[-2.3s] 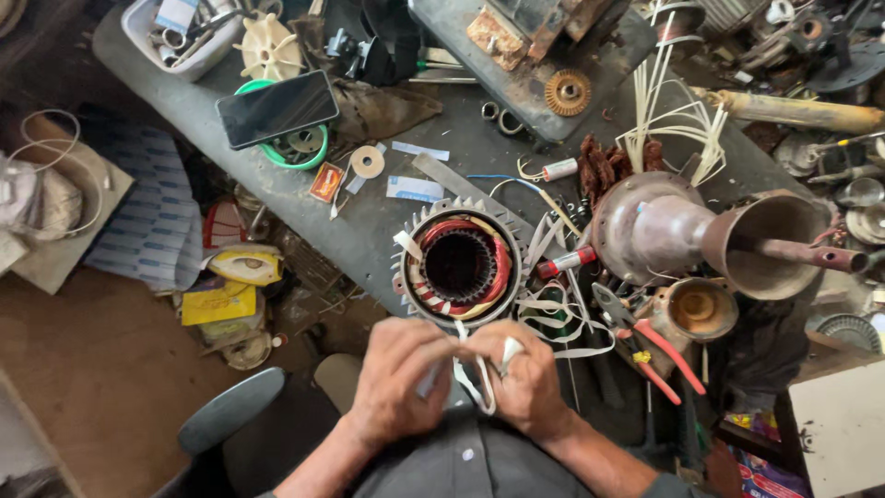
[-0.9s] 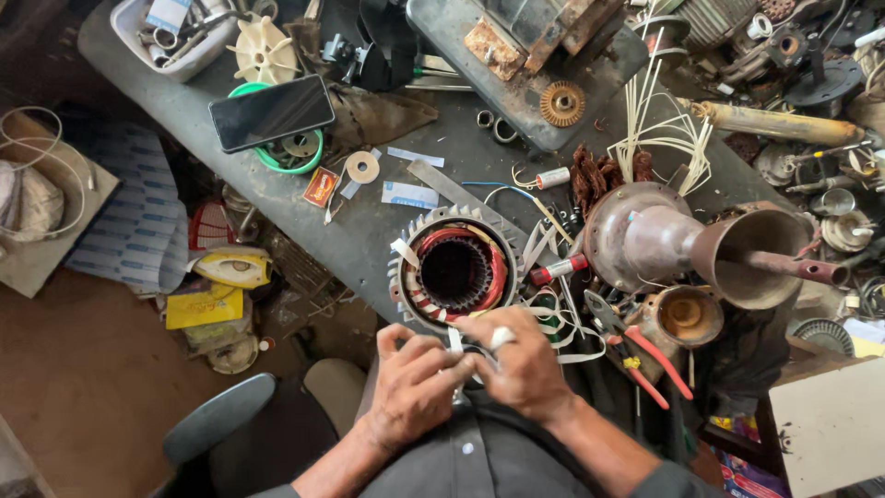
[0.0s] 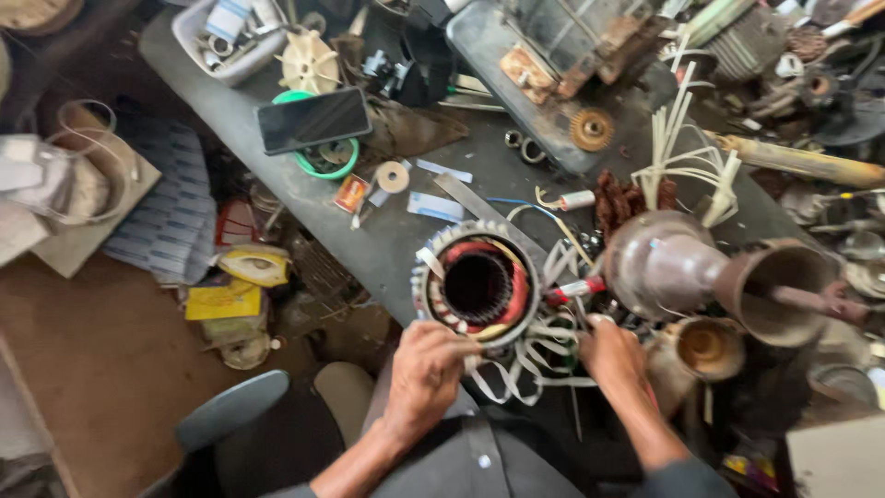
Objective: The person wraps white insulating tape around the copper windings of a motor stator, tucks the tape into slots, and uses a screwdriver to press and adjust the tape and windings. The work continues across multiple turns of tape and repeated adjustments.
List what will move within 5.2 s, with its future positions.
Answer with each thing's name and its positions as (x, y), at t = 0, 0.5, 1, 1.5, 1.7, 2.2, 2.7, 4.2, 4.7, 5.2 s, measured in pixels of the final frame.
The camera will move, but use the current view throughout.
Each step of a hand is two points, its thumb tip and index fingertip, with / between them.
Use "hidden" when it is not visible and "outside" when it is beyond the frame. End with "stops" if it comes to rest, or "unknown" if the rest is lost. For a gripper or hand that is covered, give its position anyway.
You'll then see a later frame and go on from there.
white insulating tape strip: (506, 373) (497, 368) (486, 365) (497, 370) (505, 363) (510, 365) (510, 367) (486, 368) (467, 365) (481, 370)
small red-faced mallet: (577, 295) (495, 297) (483, 295) (494, 294) (501, 281) (498, 275) (503, 292) (488, 297) (482, 291) (484, 288)
left hand: (464, 354)/(478, 346) (470, 363)/(477, 350) (460, 357)/(476, 348) (459, 363)/(479, 355) (468, 366)/(481, 355) (464, 366)/(481, 357) (471, 366)/(479, 354) (459, 364)/(472, 354) (446, 367)/(464, 357) (452, 363)/(463, 350)
right hand: (587, 334)/(591, 325) (531, 346)/(518, 307) (509, 335)/(502, 299) (519, 335)/(506, 301) (530, 332)/(514, 304) (528, 313)/(502, 282) (542, 323)/(514, 291) (511, 340)/(498, 304) (493, 329)/(486, 295) (510, 334)/(500, 297)

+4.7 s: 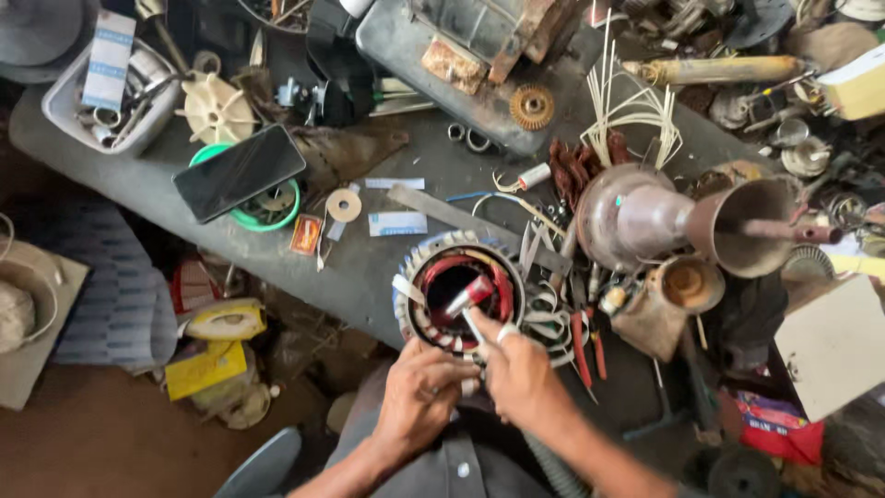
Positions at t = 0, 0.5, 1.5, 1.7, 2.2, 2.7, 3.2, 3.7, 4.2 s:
white insulating tape strip: (477, 373) (493, 375) (519, 402) (521, 408) (526, 419) (526, 426) (495, 379) (504, 379) (504, 387)
small red-faced mallet: (469, 299) (469, 290) (465, 285) (448, 313) (451, 319) (544, 238) stops
left hand: (458, 381)/(473, 367) (463, 378)/(470, 363) (483, 385)/(491, 373) (476, 388)/(492, 373) (477, 392)/(492, 377) (517, 420)/(529, 411) (466, 342)/(463, 344) (471, 354)/(465, 349) (477, 360)/(474, 333)
right hand: (491, 331)/(474, 298) (509, 331)/(488, 297) (513, 335)/(489, 301) (521, 361)/(479, 334) (536, 366)/(499, 342) (517, 391)/(506, 375) (471, 304)/(470, 297) (477, 307)/(477, 298) (479, 318)/(477, 326)

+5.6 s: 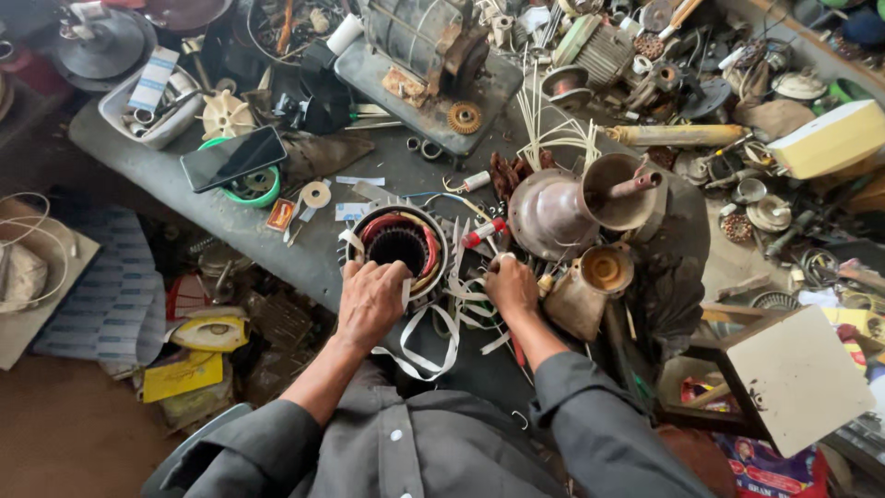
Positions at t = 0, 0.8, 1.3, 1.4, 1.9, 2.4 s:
white insulating tape strip: (431, 339) (469, 359) (434, 340) (432, 337) (421, 290) (464, 252)
left hand: (400, 277)/(405, 278) (410, 298)/(423, 287) (408, 303)/(419, 296) (406, 304)/(418, 295) (405, 299)/(419, 280) (409, 299)/(419, 276)
right hand: (487, 273)/(492, 265) (511, 266)/(499, 250) (424, 276)/(417, 268) (426, 276)/(424, 272) (430, 272)/(420, 259) (471, 302)/(444, 286)

